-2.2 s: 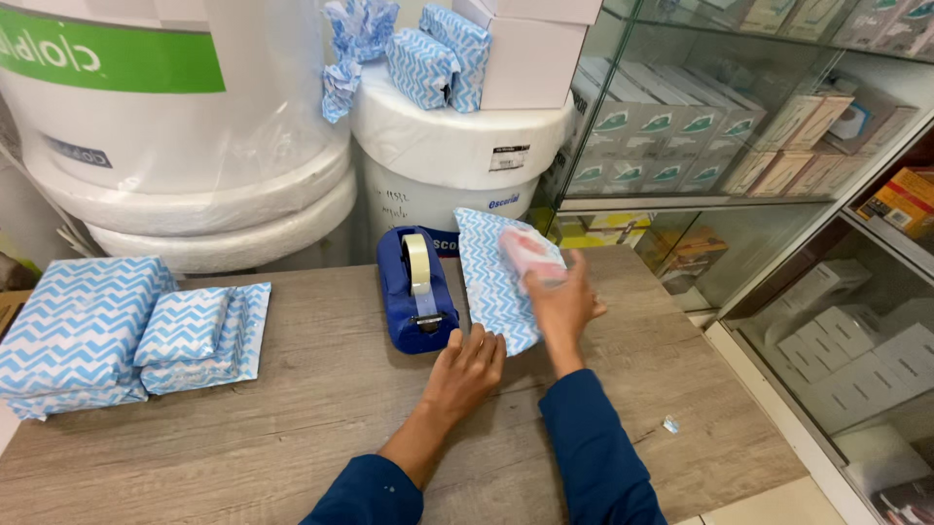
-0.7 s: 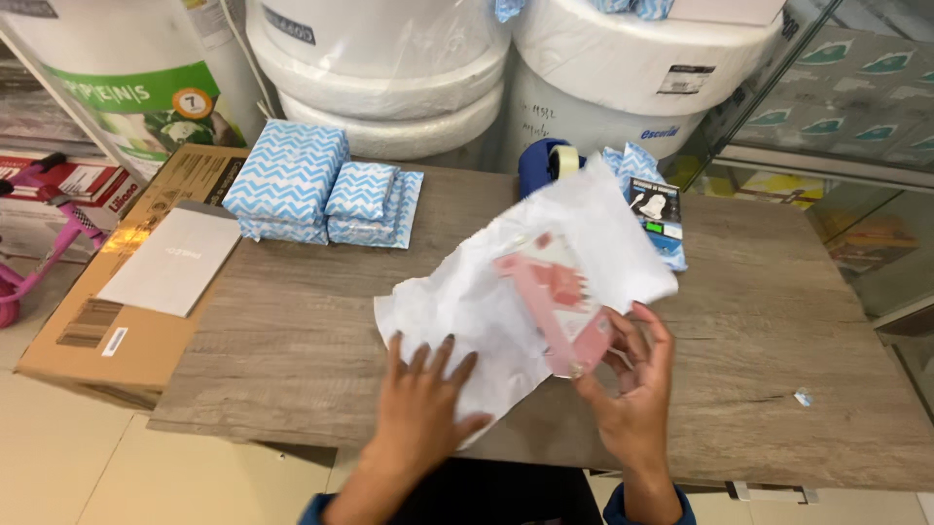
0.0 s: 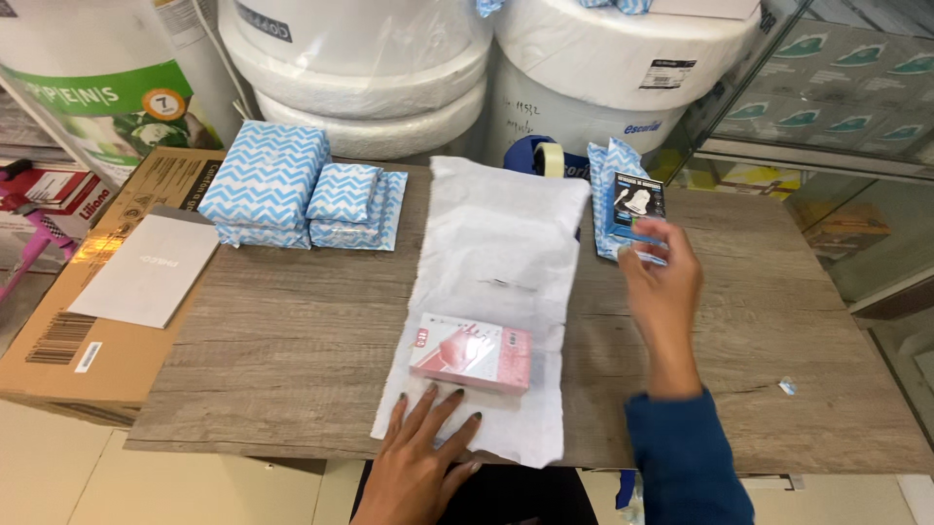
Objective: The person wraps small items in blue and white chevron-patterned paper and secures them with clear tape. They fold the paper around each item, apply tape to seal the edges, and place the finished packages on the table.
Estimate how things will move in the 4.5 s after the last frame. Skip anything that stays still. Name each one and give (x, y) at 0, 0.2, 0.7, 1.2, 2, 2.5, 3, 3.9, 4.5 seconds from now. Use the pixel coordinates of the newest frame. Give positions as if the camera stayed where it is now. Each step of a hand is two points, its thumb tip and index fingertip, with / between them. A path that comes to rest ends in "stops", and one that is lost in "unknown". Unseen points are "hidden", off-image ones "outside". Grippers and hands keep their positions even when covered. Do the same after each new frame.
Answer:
pink charger box: (470, 353) (470, 353) (470, 353) (494, 321) (498, 327) (509, 352) (515, 358) (508, 362) (496, 357)
blue chevron wrapping paper sheet: (489, 292) (454, 283) (495, 280) (495, 280) (495, 280) (495, 280) (495, 280) (493, 293) (490, 297)
blue tape dispenser: (543, 160) (545, 197) (597, 207) (602, 214) stops
left hand: (477, 463)/(477, 421) (465, 467)/(460, 412) (523, 470)/(499, 387) (531, 481)/(515, 396) (528, 482)/(513, 399) (516, 469)/(497, 407) (458, 404)/(456, 399) (456, 391)/(450, 382) (455, 378)/(441, 375)
right hand: (627, 251)/(636, 225) (549, 255)/(566, 217) (597, 256)/(621, 234) (540, 361)/(527, 316) (535, 367)/(540, 293) (546, 387)/(546, 322) (557, 412)/(575, 412) (563, 381)/(572, 381) (558, 378)/(566, 384)

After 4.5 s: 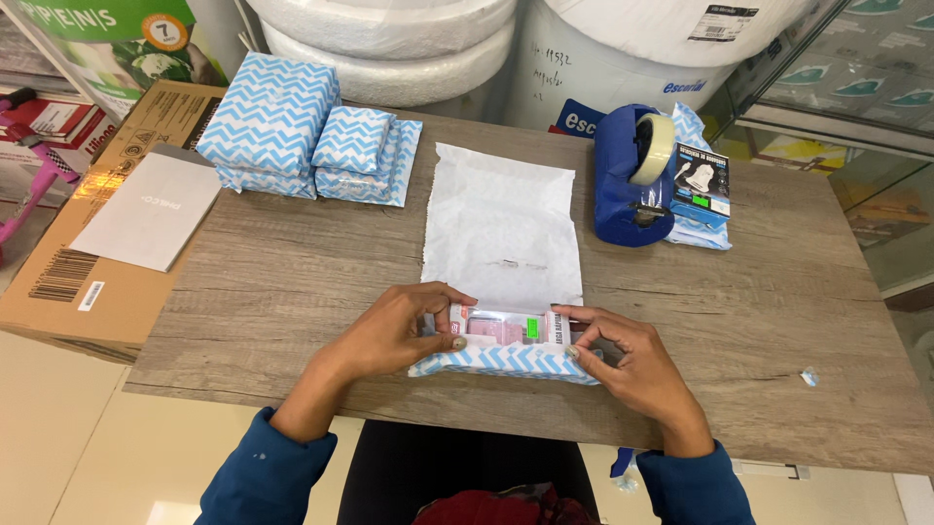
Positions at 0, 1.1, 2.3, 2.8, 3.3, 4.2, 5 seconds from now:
blue chevron wrapping paper sheet: (504, 260) (523, 252) (517, 366) (504, 369) (521, 376) (523, 362) (509, 347)
left hand: (460, 342)/(445, 338) (467, 343)/(473, 298) (463, 337)/(468, 294) (460, 342)/(460, 342) (463, 346)/(462, 338) (469, 357)/(482, 328) (450, 332)/(476, 312)
right hand: (569, 350)/(577, 357) (545, 321)/(551, 287) (557, 354)/(553, 341) (553, 354)/(552, 339) (579, 351)/(571, 348) (571, 353)/(573, 334) (557, 387)/(551, 341)

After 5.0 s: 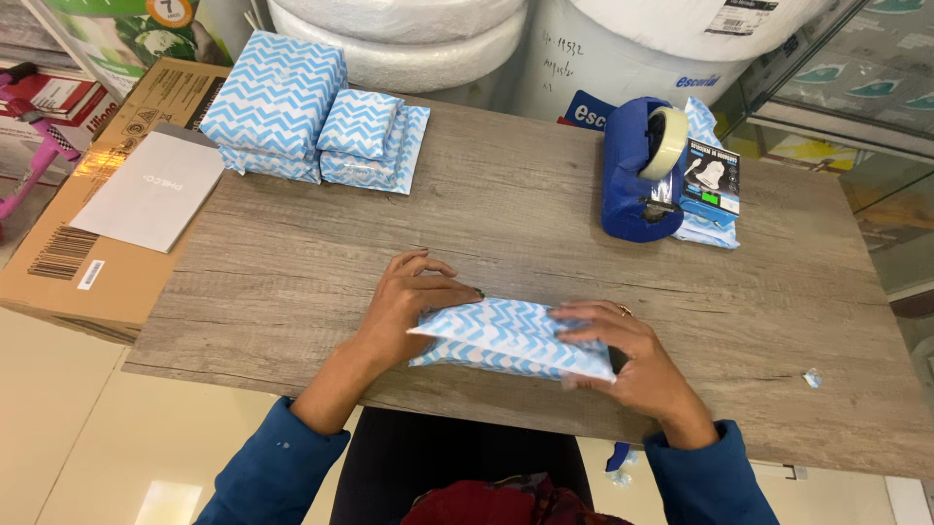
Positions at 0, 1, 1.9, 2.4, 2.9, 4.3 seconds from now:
blue chevron wrapping paper sheet: (511, 338) (500, 317) (519, 296) (534, 263) (526, 247) (572, 261)
blue tape dispenser: (644, 169) (644, 169) (644, 169) (644, 169) (651, 173) (632, 189)
left hand: (452, 321)/(479, 302) (471, 382)/(485, 373) (508, 331)/(515, 253) (548, 280)/(506, 220) (538, 254)/(529, 246) (572, 282)/(581, 238)
right hand: (558, 379)/(553, 333) (572, 321)/(560, 314) (585, 299)/(581, 302) (556, 255)/(561, 215) (639, 230)/(661, 206) (645, 254)/(622, 247)

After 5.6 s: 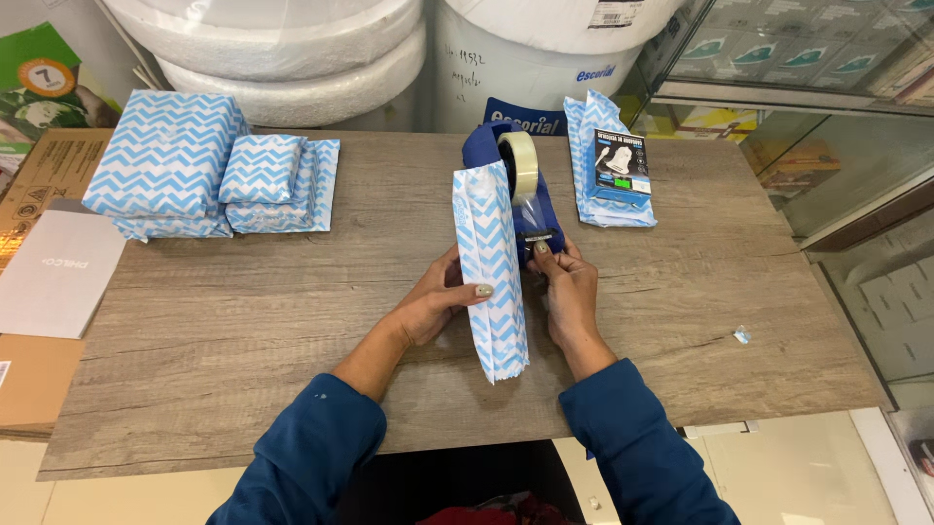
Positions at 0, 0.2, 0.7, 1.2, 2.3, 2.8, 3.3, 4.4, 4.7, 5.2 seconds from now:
blue chevron wrapping paper sheet: (490, 273) (489, 272) (473, 305) (467, 303) (461, 312) (463, 296) (475, 282) (478, 287) (480, 290) (484, 256)
left hand: (490, 293)/(495, 251) (485, 287)/(495, 251) (452, 324)/(480, 272) (446, 324)/(480, 264) (427, 333)/(476, 267) (454, 315)/(473, 278) (485, 302)/(474, 250) (489, 315)/(479, 257) (486, 312)/(476, 254) (480, 256)/(495, 238)
right hand: (535, 244)/(527, 264) (532, 247)/(527, 268) (531, 259)/(521, 278) (560, 256)/(518, 268) (517, 294)/(518, 272) (563, 269)/(564, 279) (487, 258)/(491, 258) (469, 260)/(540, 164) (554, 172)/(589, 138) (531, 214)/(529, 220)

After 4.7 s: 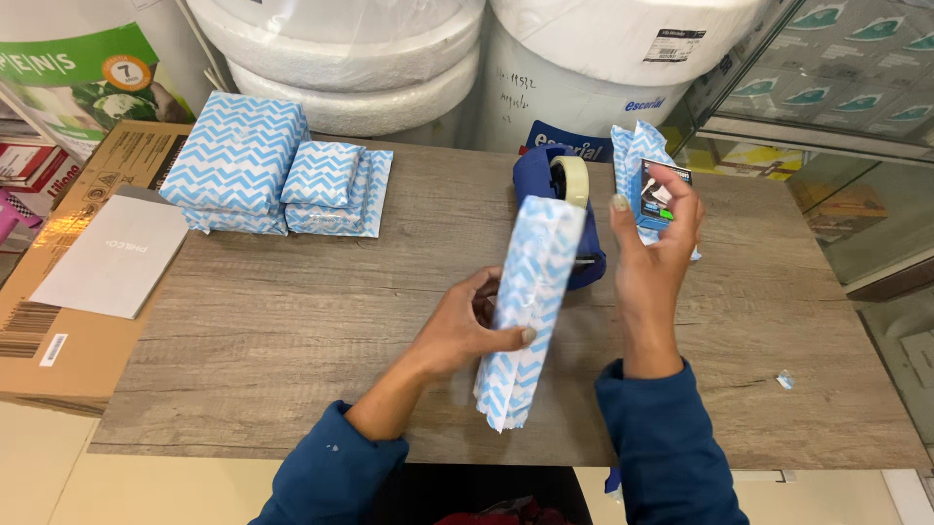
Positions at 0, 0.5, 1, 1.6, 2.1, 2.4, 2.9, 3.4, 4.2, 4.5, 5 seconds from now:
blue chevron wrapping paper sheet: (528, 312) (536, 279) (541, 280) (534, 287) (526, 286) (522, 321) (482, 306) (500, 329) (507, 336) (508, 330) (524, 303)
left hand: (535, 335)/(524, 275) (533, 279)/(546, 261) (541, 287)/(553, 261) (528, 296)/(540, 267) (522, 300)/(534, 266) (517, 338)/(539, 291) (442, 320)/(475, 296) (467, 340)/(514, 288) (478, 356)/(535, 297) (481, 347)/(524, 304) (524, 319)/(512, 251)
right hand: (615, 202)/(653, 172) (580, 240)/(577, 245) (606, 279)/(593, 300) (580, 267)/(565, 295) (585, 272)/(570, 297) (593, 289)/(575, 323) (632, 290)/(588, 271) (570, 321)/(579, 291) (582, 310)/(584, 304) (616, 299)/(619, 308) (624, 326)/(608, 329)

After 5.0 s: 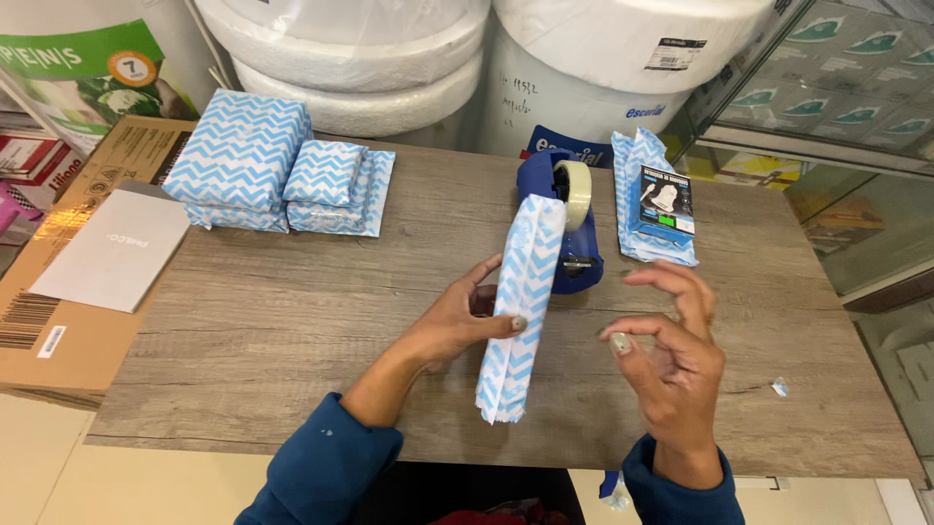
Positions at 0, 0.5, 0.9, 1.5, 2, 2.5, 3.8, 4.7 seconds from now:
blue chevron wrapping paper sheet: (521, 308) (519, 300) (517, 296) (516, 298) (517, 298) (521, 294) (520, 323) (509, 369)
left hand: (520, 324)/(510, 256) (535, 373)/(510, 254) (529, 365)/(497, 255) (532, 373)/(502, 256) (527, 378)/(503, 261) (525, 328)/(484, 245) (493, 349)/(470, 315) (490, 375)/(485, 360)
right hand: (618, 333)/(602, 335) (552, 288)/(541, 300) (529, 320)/(530, 325) (522, 327)/(528, 323) (511, 336)/(532, 268) (494, 360)/(554, 245) (531, 344)/(543, 308) (530, 377)/(526, 363)

